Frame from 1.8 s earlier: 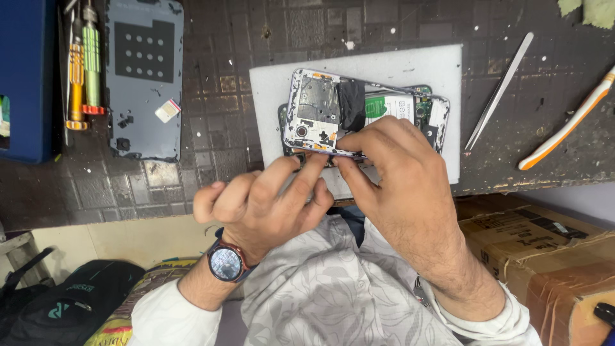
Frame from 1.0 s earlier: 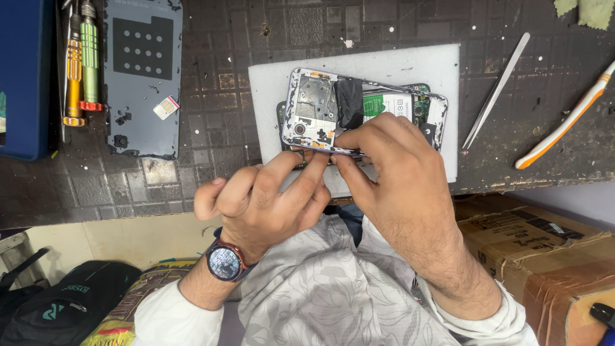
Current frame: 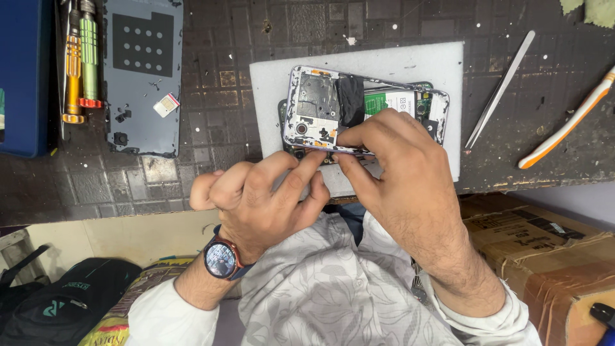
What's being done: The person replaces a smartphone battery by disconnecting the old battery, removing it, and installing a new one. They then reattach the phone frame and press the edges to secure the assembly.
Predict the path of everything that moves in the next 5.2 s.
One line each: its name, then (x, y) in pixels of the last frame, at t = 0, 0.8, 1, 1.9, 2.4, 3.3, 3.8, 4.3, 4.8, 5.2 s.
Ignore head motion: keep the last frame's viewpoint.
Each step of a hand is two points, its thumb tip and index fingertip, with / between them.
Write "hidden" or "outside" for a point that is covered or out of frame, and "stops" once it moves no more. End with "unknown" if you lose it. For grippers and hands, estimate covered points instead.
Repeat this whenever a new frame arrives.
purple phone frame: (366, 113) (369, 114) (368, 114) (368, 113) (365, 109) (361, 127) (354, 126) stops
smartphone body with battery: (362, 122) (362, 122) (362, 122) (362, 122) (362, 122) (362, 122) (356, 126) (352, 126) (349, 127) (353, 123)
left hand: (310, 171)/(315, 154) (311, 173)/(316, 149) (312, 174)/(318, 150) (317, 171)/(316, 152) (316, 168)/(314, 152) (332, 180)/(294, 151) (329, 159)/(310, 91) (334, 168)/(309, 93) (336, 176)/(310, 92) (311, 151)/(322, 115)
right hand: (341, 157)/(346, 139) (343, 156)/(347, 140) (342, 156)/(346, 141) (337, 167)/(344, 138) (364, 160)/(419, 62) (380, 166)/(381, 87) (375, 162)/(380, 75) (366, 159)/(376, 76) (367, 169)/(373, 92) (362, 149)/(376, 110)

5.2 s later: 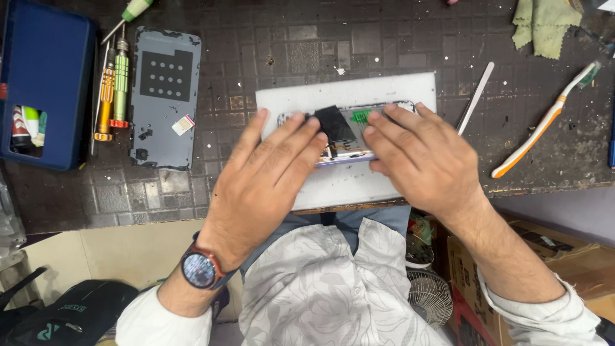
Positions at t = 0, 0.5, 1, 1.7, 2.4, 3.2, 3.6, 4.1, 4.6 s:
purple phone frame: (348, 138) (364, 174) (366, 166) (363, 165) (361, 163) (368, 158) (383, 187) (406, 185) (445, 176)
smartphone body with battery: (348, 136) (364, 167) (367, 160) (364, 157) (362, 154) (368, 148) (381, 175) (409, 176) (447, 169)
white foam pad: (347, 142) (347, 142) (347, 142) (347, 142) (347, 142) (347, 142) (347, 142) (347, 142) (360, 138)
left hand: (314, 162)/(322, 131) (338, 187)/(339, 167) (357, 178)/(358, 160) (324, 174)/(317, 150) (318, 173)/(318, 156) (325, 177)/(314, 148) (378, 219)/(372, 186) (425, 237)/(432, 213) (330, 169)/(316, 131)
right hand: (358, 160)/(367, 127) (391, 176)/(402, 154) (374, 174)/(382, 164) (371, 176)/(383, 162) (346, 175)/(360, 159) (346, 180)/(362, 167) (402, 188)/(421, 175) (427, 238)/(442, 210) (523, 215)/(530, 192)

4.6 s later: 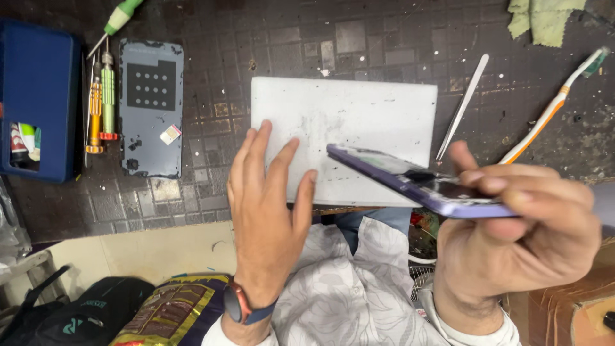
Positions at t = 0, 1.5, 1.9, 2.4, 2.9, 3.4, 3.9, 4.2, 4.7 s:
purple phone frame: (418, 183) (365, 172) (355, 172) (377, 166) (386, 165) (380, 163) (361, 167) (349, 168) (363, 191)
smartphone body with battery: (416, 177) (363, 169) (353, 166) (376, 162) (386, 160) (381, 159) (360, 163) (347, 163) (361, 186)
white foam pad: (341, 142) (316, 149) stops
left hand: (311, 175)/(294, 139) (306, 179)/(309, 164) (303, 177)/(303, 169) (315, 174)/(314, 158) (374, 181)/(380, 162) (377, 176)/(380, 156) (336, 196)/(293, 128) (247, 171)/(250, 137) (282, 220)/(268, 171)
right hand: (495, 223)/(504, 198) (352, 188)/(357, 169) (329, 186)/(337, 174) (398, 173)/(409, 159) (405, 178)/(423, 155) (438, 165)/(453, 157) (364, 175)/(353, 152) (391, 179)/(381, 160) (366, 190)/(376, 173)

